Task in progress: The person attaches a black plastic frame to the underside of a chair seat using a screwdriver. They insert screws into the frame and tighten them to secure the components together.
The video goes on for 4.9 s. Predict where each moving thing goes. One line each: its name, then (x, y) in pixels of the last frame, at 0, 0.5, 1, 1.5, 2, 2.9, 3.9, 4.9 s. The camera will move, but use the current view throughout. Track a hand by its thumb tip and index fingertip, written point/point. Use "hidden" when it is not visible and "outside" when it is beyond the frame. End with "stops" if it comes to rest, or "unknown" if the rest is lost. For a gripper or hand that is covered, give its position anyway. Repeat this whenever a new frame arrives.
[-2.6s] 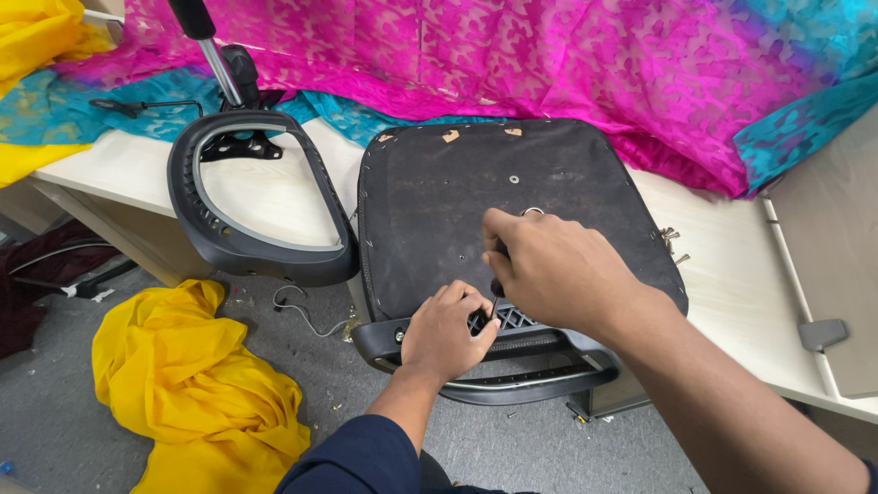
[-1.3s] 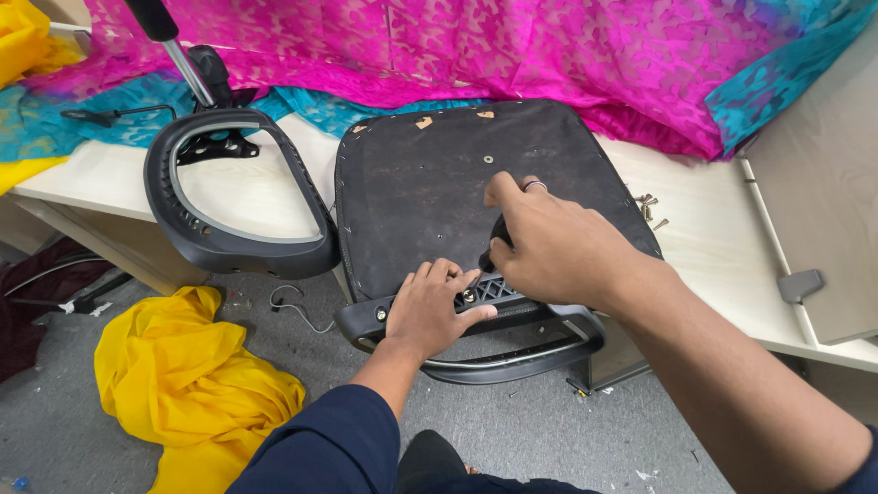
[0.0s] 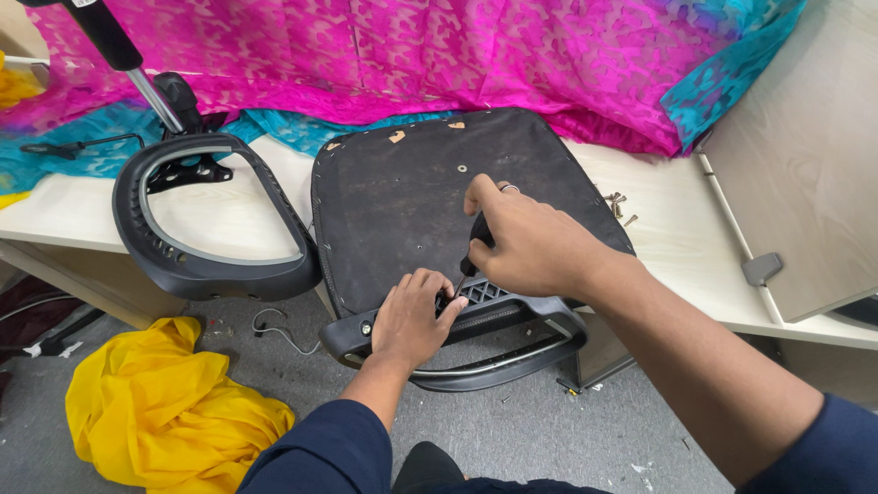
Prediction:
left hand: (466, 301)/(449, 298) (464, 301)/(452, 297) (463, 302)/(451, 297) (465, 302)/(449, 297) (463, 300)/(453, 299) (462, 302)/(452, 292) (474, 324)/(451, 295) (468, 320)/(449, 295)
right hand: (478, 245)/(478, 208) (476, 243)/(492, 225) (462, 243)/(475, 215) (462, 246)/(468, 225) (453, 231)/(469, 220) (468, 239)/(471, 207) (455, 240)/(475, 218) (458, 246)/(465, 224)

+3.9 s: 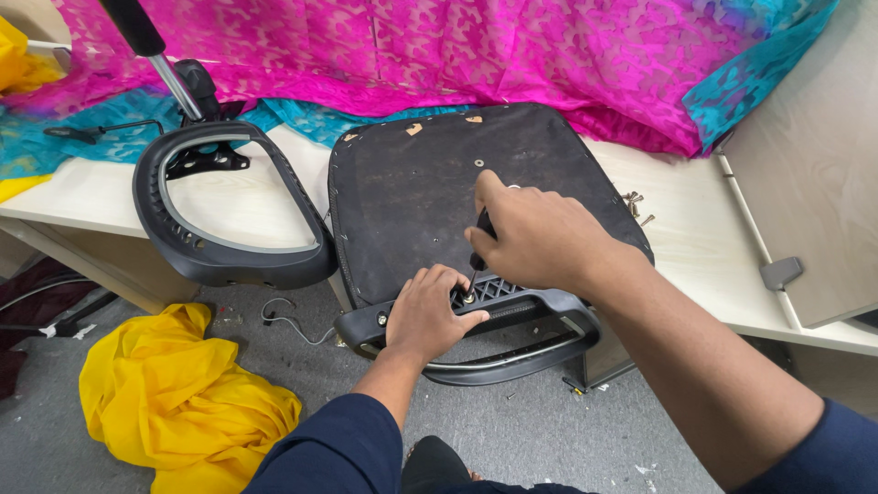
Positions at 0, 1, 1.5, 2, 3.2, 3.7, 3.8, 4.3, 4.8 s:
black-handled screwdriver: (479, 255) (479, 255) (495, 258) (498, 256) (486, 252) (490, 250) (490, 251) (495, 254) (488, 253)
right hand: (475, 234)/(495, 213) (478, 241)/(485, 218) (500, 246)/(519, 239) (503, 243)/(524, 225) (488, 230)/(504, 199) (491, 223)/(512, 215) (492, 223)/(517, 213) (499, 231)/(508, 197) (490, 233)/(500, 224)

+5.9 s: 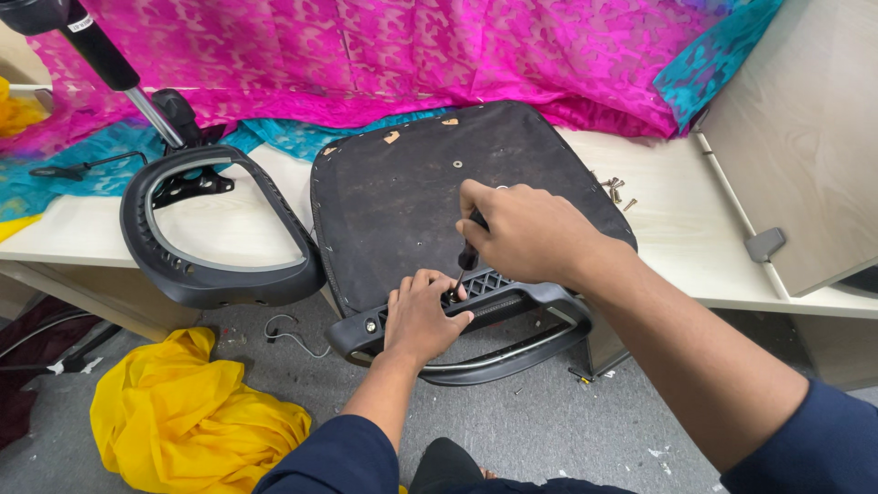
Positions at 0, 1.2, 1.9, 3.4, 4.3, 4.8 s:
right hand: (472, 232)/(482, 224) (460, 234)/(479, 222) (468, 231)/(481, 218) (468, 235)/(485, 222) (461, 231)/(475, 200) (467, 229)/(474, 199)

